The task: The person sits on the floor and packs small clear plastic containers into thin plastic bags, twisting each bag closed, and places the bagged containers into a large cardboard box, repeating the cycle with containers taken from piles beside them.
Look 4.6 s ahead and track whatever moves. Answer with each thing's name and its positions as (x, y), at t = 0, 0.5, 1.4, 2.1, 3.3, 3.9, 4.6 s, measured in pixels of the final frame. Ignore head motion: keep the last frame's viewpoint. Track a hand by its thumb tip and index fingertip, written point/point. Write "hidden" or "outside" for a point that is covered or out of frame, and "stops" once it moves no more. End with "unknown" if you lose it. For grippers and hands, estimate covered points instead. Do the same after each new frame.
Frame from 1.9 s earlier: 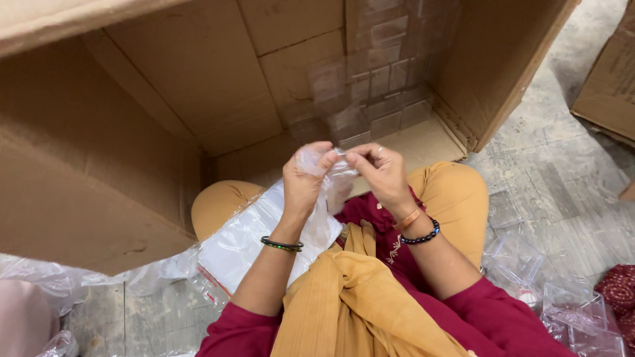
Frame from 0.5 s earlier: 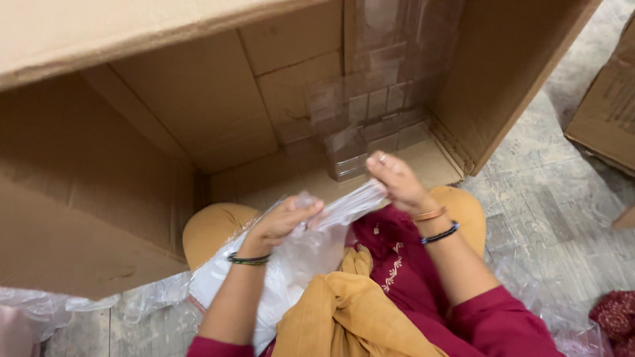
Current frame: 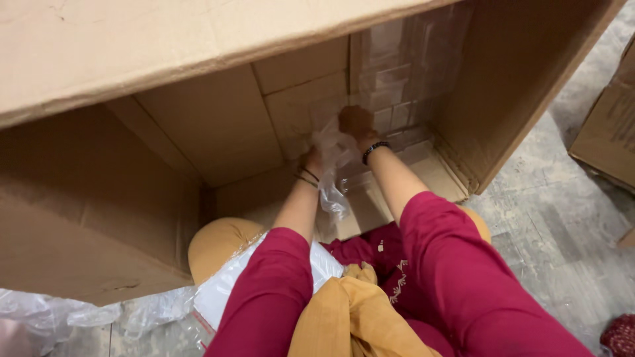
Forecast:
thin clear plastic bag: (335, 154) (327, 165) (252, 332) (150, 346) (166, 310) stops
small clear plastic container: (332, 139) (328, 160) (252, 338) (150, 344) (169, 317) stops
thin clear plastic bag: hidden hidden hidden hidden (318, 223) (325, 214) (348, 185)
left hand: (339, 124)/(345, 121) (330, 129)/(336, 128) (237, 308)/(250, 311) (128, 334)/(152, 347) (287, 156)/(310, 149) (319, 171)/(332, 167) (337, 145)/(344, 153)
right hand: (339, 115)/(341, 115) (333, 133)/(337, 132) (260, 260)/(278, 269) (299, 153)/(298, 143) (348, 180)/(349, 174) (347, 184)/(348, 180) (377, 148)/(376, 142)

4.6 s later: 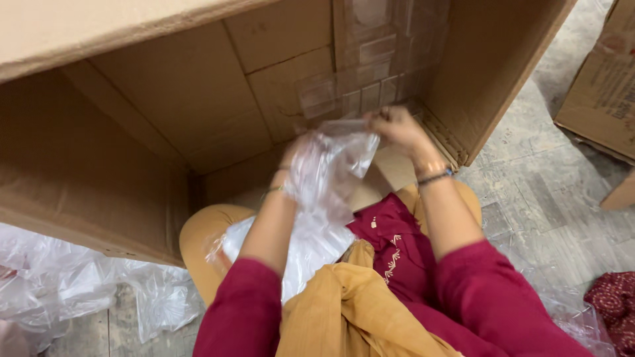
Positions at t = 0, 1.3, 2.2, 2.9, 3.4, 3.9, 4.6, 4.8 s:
wrapped pack of white plastic bags: (293, 250) (293, 250) (293, 250) (293, 250) (293, 250) (293, 250) (298, 197) (302, 194)
thin clear plastic bag: (337, 164) (209, 299) (216, 292) (208, 298) (194, 302) (129, 324) (111, 298) (117, 297)
small clear plastic container: hidden (210, 285) (200, 285) (194, 289) (198, 295) (135, 319) (110, 294) (115, 297)
thin clear plastic bag: hidden (240, 335) (259, 311) (263, 312) (258, 312) (253, 348) (190, 280) (184, 324)
left hand: (325, 124)/(332, 132) (204, 240)/(214, 239) (205, 249)/(215, 256) (220, 253)/(226, 255) (218, 255)/(214, 252) (245, 289)/(241, 276) (121, 275)/(154, 280) (168, 276)/(161, 292)
right hand: (365, 124)/(364, 118) (259, 222)/(262, 222) (265, 232)/(255, 226) (267, 234)/(257, 224) (269, 254)/(250, 221) (227, 251)/(227, 236) (304, 231)/(304, 200) (312, 229)/(302, 197)

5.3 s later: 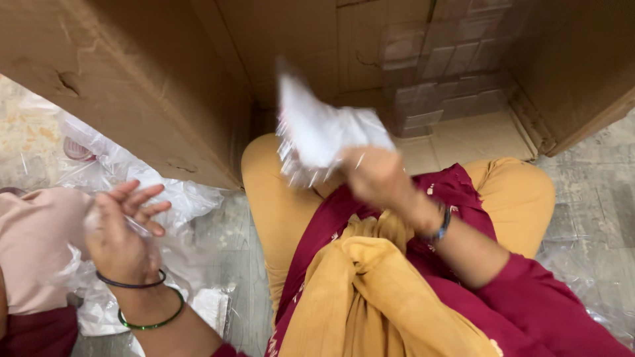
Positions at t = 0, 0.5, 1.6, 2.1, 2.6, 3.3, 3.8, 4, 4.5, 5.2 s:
wrapped pack of white plastic bags: (327, 134) (322, 215) (314, 203) (314, 203) (314, 203) (314, 203) (314, 203) (314, 203) (301, 211) (299, 208)
thin clear plastic bag: (169, 253) (318, 172) (423, 155) (418, 135) (421, 120) (236, 218) (215, 204) (204, 207) (206, 212) (206, 212)
small clear plastic container: hidden hidden (425, 123) (421, 118) (418, 113) (231, 216) (215, 204) (204, 207) stops
left hand: (105, 197)/(139, 189) (288, 94)/(324, 95) (409, 141)/(400, 155) (394, 90)/(394, 89) (390, 96)/(391, 104) (196, 211)/(223, 215) (202, 204)/(230, 213) (212, 201)/(194, 217) (258, 199)/(270, 200) (259, 194)/(270, 191)
right hand: (346, 170)/(342, 162) (350, 164)/(341, 146) (437, 139)/(432, 143) (444, 95)/(444, 91) (443, 91)/(439, 101) (351, 150)/(358, 157) (365, 163)/(370, 163) (335, 204)/(336, 195) (306, 202)/(297, 188) (300, 196)/(304, 193)

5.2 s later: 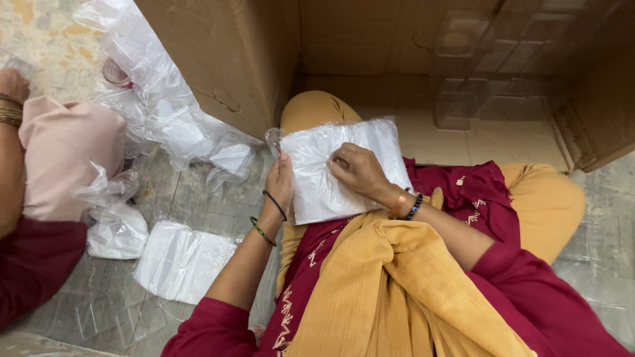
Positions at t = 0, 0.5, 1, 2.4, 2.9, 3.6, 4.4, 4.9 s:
wrapped pack of white plastic bags: (332, 169) (336, 168) (335, 168) (347, 168) (347, 171) (354, 171) (354, 172) (362, 173)
left hand: (285, 155)/(294, 157) (285, 159)/(291, 158) (284, 159)/(293, 166) (347, 195)/(292, 148) (337, 170)/(333, 164) (337, 162)/(339, 163) (340, 159)/(326, 160) (344, 175)/(349, 172)
right hand: (329, 163)/(333, 161) (318, 164)/(318, 144) (335, 165)/(334, 160) (352, 171)/(351, 163) (362, 165)/(363, 156) (348, 167)/(352, 160) (367, 158)/(365, 158) (365, 167)/(362, 165)

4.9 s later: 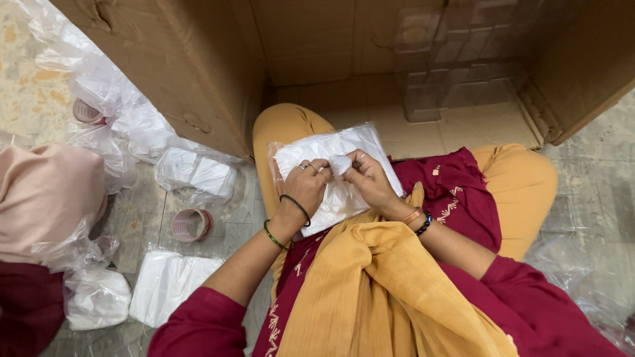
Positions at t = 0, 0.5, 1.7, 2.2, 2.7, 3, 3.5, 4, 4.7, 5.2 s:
wrapped pack of white plastic bags: (335, 177) (328, 165) (250, 201) stops
bunch of thin white plastic bags: (339, 165) (427, 172) (416, 130) (401, 139) (396, 134) (405, 124) (410, 129) (399, 162) (384, 174) (396, 165)
thin clear plastic bag: hidden hidden hidden hidden hidden hidden hidden hidden (423, 148) (404, 97)
small clear plastic container: hidden hidden hidden hidden hidden (452, 78) (452, 78) (452, 78) (452, 78) (426, 88)
left hand: (324, 180)/(328, 177) (319, 179)/(326, 174) (419, 117)/(422, 110) (397, 109)/(401, 128) (390, 102)/(395, 119) (404, 103)/(407, 106) (413, 119)/(406, 117) (404, 143)/(402, 137) (387, 120)/(391, 119) (393, 104)/(395, 109)
right hand: (342, 169)/(339, 168) (457, 173)/(453, 163) (462, 105)/(458, 100) (413, 108)/(414, 113) (411, 109)/(408, 113) (447, 92)/(437, 114) (437, 118)/(433, 116) (423, 142)/(420, 148) (436, 130)/(435, 130) (413, 114)/(418, 114)

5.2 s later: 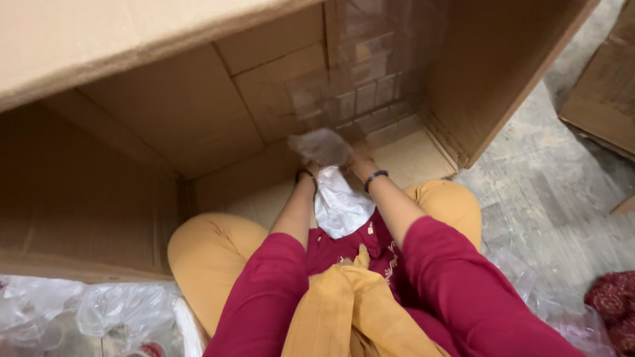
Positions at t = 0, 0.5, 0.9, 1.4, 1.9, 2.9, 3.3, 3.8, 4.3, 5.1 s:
bunch of thin white plastic bags: (339, 206) (338, 223) (281, 291) (240, 281) (192, 271) (287, 200) (305, 216) (309, 214) (309, 210) (338, 218)
thin clear plastic bag: (322, 147) (331, 180) (321, 248) (133, 311) hidden hidden (132, 308) stops
small clear plastic container: (332, 149) (336, 185) (321, 256) (131, 310) hidden hidden (126, 302) stops
stack of clear plastic containers: hidden hidden hidden hidden hidden (346, 141) (340, 172) (340, 169) (348, 168) (360, 167)
small clear plastic container: (310, 97) (310, 97) (310, 97) (310, 97) (310, 97) (310, 97) (310, 97) (311, 83) (360, 135) (361, 143)
left hand: (317, 151)/(321, 153) (314, 173)/(320, 170) (276, 252)/(294, 251) (143, 300)/(150, 320) (201, 235)/(203, 224) (310, 148)/(300, 155) (319, 177)/(307, 173) (319, 169)/(305, 168) (315, 162)/(306, 168) (328, 185)/(320, 186)
right hand: (338, 156)/(343, 154) (350, 166)/(349, 166) (294, 210)/(296, 212) (326, 199)/(332, 199) (417, 53)/(424, 47) (369, 147)/(385, 127) (346, 158)/(366, 150) (307, 110)/(299, 69) (366, 132)/(388, 141) (354, 181)/(354, 180)

